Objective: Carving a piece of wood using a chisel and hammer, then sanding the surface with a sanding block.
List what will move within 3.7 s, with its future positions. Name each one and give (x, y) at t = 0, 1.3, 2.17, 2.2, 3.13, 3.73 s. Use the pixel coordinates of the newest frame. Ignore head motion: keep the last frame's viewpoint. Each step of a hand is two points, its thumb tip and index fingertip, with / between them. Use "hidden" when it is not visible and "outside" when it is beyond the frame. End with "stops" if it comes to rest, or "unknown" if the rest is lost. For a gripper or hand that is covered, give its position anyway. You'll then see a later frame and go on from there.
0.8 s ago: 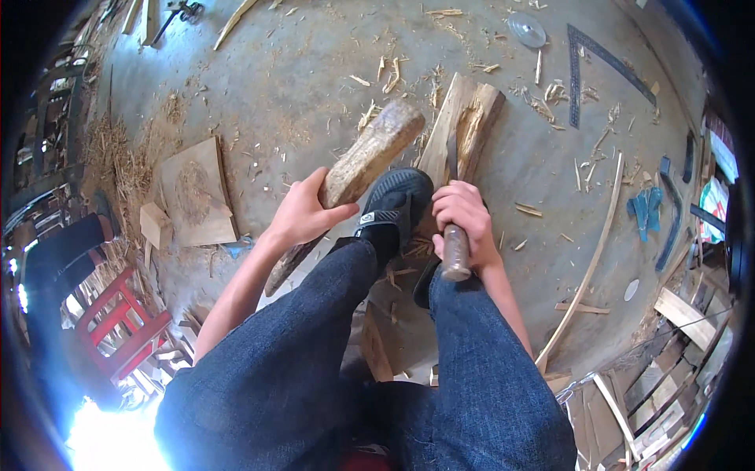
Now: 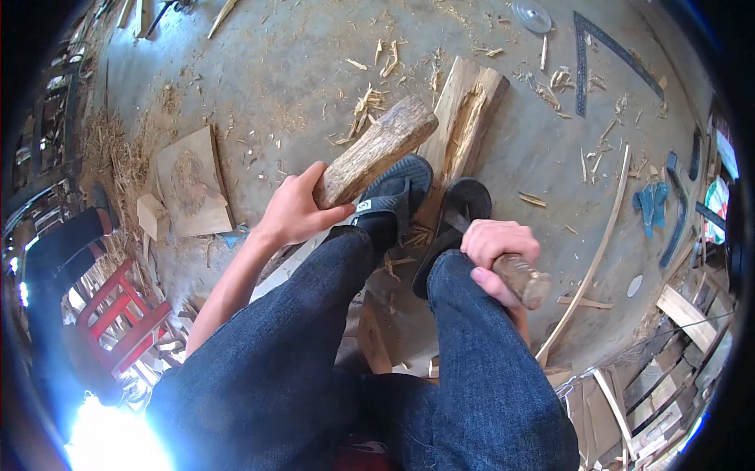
wooden club mallet: (342, 183) (367, 201) (366, 197) (366, 197) (512, 209) (406, 265)
chisel with wooden handle: (500, 259) (513, 167) (518, 172) (517, 172) (498, 178) (484, 182)
left hand: (349, 208)/(322, 191) (372, 226)/(346, 206) (371, 225)/(345, 203) (370, 225)/(345, 203) (485, 237)/(582, 213) (382, 299)/(469, 277)
right hand: (473, 274)/(488, 266) (491, 155)/(498, 163) (502, 167)/(503, 158) (502, 167)/(502, 158) (493, 168)/(491, 161) (461, 170)/(464, 163)

